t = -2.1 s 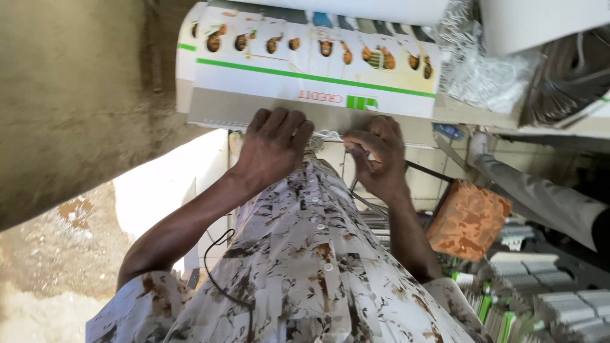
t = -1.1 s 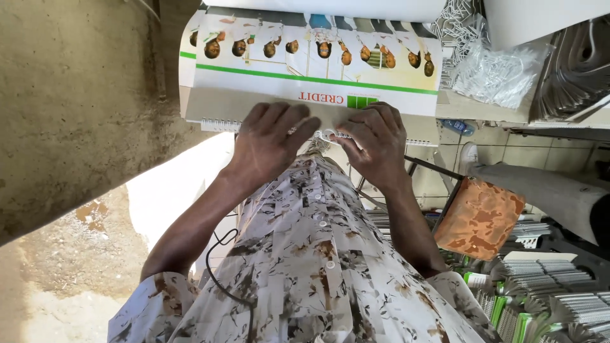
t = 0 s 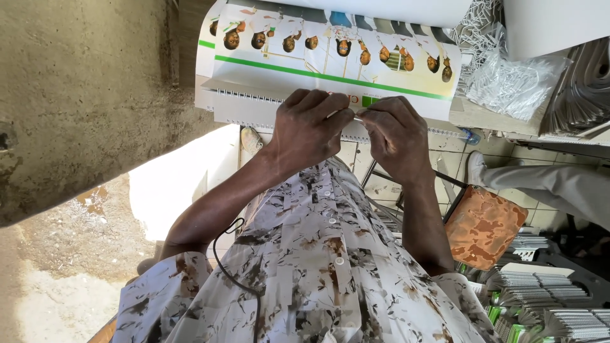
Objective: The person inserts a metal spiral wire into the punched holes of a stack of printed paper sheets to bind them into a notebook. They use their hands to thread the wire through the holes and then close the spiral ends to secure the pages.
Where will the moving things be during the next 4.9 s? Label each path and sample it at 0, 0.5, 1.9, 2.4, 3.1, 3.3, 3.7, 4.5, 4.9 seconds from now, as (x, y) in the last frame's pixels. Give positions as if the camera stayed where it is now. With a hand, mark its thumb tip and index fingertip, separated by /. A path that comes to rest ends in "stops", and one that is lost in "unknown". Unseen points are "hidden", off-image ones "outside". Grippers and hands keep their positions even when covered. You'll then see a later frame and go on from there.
printed calendar sheets with green stripe: (334, 62) (334, 62) (332, 72) (332, 70) (333, 61) (336, 56) (334, 54) outside outside
white spiral wire with hanger hook: (351, 111) (352, 116) (356, 123) (366, 117) (360, 111) (358, 105) (359, 104) hidden hidden
left hand: (330, 118)/(348, 119) (324, 116)/(344, 115) (368, 127)/(359, 117) (347, 109)/(358, 117) (338, 108)/(343, 111) (345, 102)/(343, 102) (344, 95)/(349, 98) outside (385, 74)/(401, 91)
right hand: (366, 114)/(360, 119) (383, 113)/(361, 119) (365, 122)/(362, 116) (369, 114)/(367, 106) (367, 111)/(370, 100) (368, 105)/(372, 97) (370, 104)/(371, 101) (528, 87)/(515, 93) (463, 80)/(457, 72)

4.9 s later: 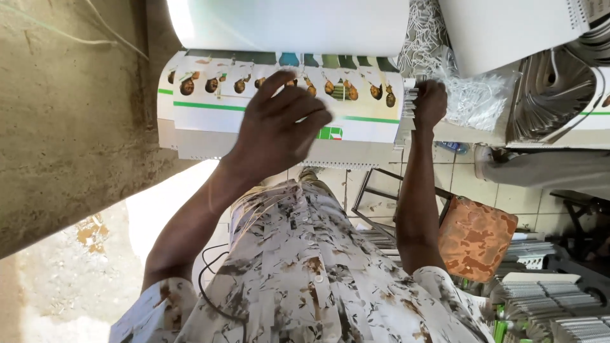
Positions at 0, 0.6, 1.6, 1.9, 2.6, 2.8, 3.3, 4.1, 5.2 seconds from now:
printed calendar sheets with green stripe: (284, 110) (280, 109) (279, 108) (278, 109) (278, 109) (273, 108) (273, 109) (277, 105) (291, 43)
white spiral wire with hanger hook: hidden hidden hidden hidden (293, 161) (285, 157) (274, 154) (297, 151) hidden
left hand: (311, 104)/(325, 118) (269, 153)/(276, 149) (262, 152)/(267, 151) (260, 151)/(266, 152) (266, 151)/(266, 155) (258, 146)/(262, 151) (253, 140)/(259, 151) (291, 141)/(293, 144) (309, 110)/(321, 122)
right hand: (424, 97)/(418, 90) (397, 89)/(382, 76) outside (291, 273)/(287, 275) (318, 162)/(317, 164) (304, 156)/(303, 158) (290, 155)/(288, 155) (308, 142)/(305, 151) (419, 93)/(420, 93)

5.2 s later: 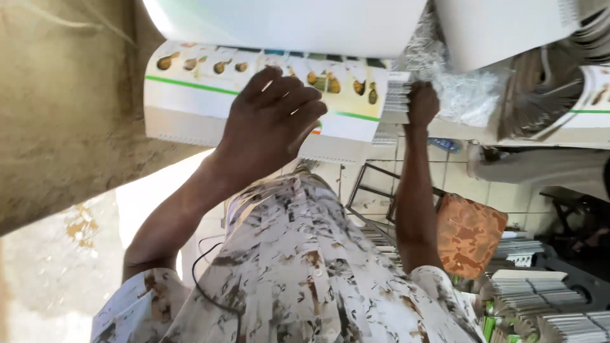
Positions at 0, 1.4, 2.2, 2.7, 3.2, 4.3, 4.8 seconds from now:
printed calendar sheets with green stripe: (265, 101) (221, 101) (207, 100) (215, 97) (221, 101) (228, 99) (227, 99)
white spiral wire with hanger hook: hidden (257, 148) (242, 143) (257, 145) (265, 149) stops
left hand: (301, 101)/(313, 114) (237, 135)/(243, 142) (224, 132)/(225, 137) (246, 142)/(249, 150) (257, 144)/(260, 144) (263, 136)/(265, 141) (258, 137)/(262, 142)
right hand: (413, 90)/(415, 90) (277, 152)/(274, 153) (256, 144)/(250, 146) (271, 144)/(275, 143) (272, 138)/(273, 144) (279, 136)/(279, 140) (271, 141)/(275, 143)

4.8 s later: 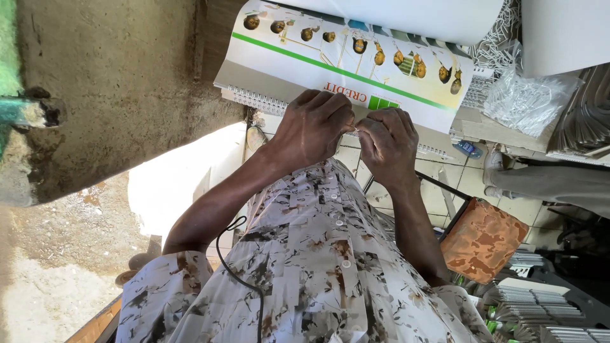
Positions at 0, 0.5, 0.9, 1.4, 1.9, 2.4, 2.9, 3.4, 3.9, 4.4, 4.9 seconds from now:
printed calendar sheets with green stripe: (345, 74) (347, 75) (343, 76) (345, 78) (348, 79) (343, 76) (344, 75) (377, 21) outside outside outside
white spiral wire with hanger hook: (353, 130) (358, 128) (354, 128) (356, 130) (360, 127) (354, 121) (350, 116) hidden hidden hidden hidden
left hand: (344, 117)/(345, 124) (352, 124)/(344, 124) (348, 120)/(346, 123) (354, 123)/(347, 124) (359, 124)/(367, 118) (339, 117)/(347, 116) (332, 105)/(337, 104) unknown
right hand: (357, 124)/(360, 126) (359, 124)/(364, 124) (360, 123)/(358, 126) (361, 125)/(360, 128) (365, 123)/(369, 123) (363, 118)/(371, 120) (369, 119)/(375, 126) (449, 118)/(458, 110) (459, 46)/(489, 26) (481, 100)/(484, 94) (480, 82)/(475, 79)

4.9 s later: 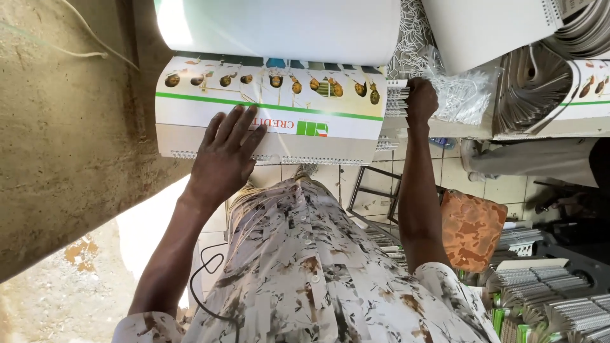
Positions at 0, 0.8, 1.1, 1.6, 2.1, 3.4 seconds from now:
printed calendar sheets with green stripe: (271, 111) (252, 105) (252, 107) (251, 111) (242, 110) (243, 109)
white spiral wire with hanger hook: (398, 91) (284, 152) (276, 154) (274, 154) (261, 151) (277, 148)
left hand: (251, 162)/(263, 132) (248, 145)/(251, 143) (252, 141)/(255, 148) (262, 145)/(253, 149) (234, 135)/(235, 141) (264, 142)/(268, 150)
right hand: (413, 86)/(408, 84) (308, 145)/(306, 146) (297, 151)/(304, 153) (293, 158)/(299, 158) (274, 154)/(277, 156) (285, 145)/(281, 149)

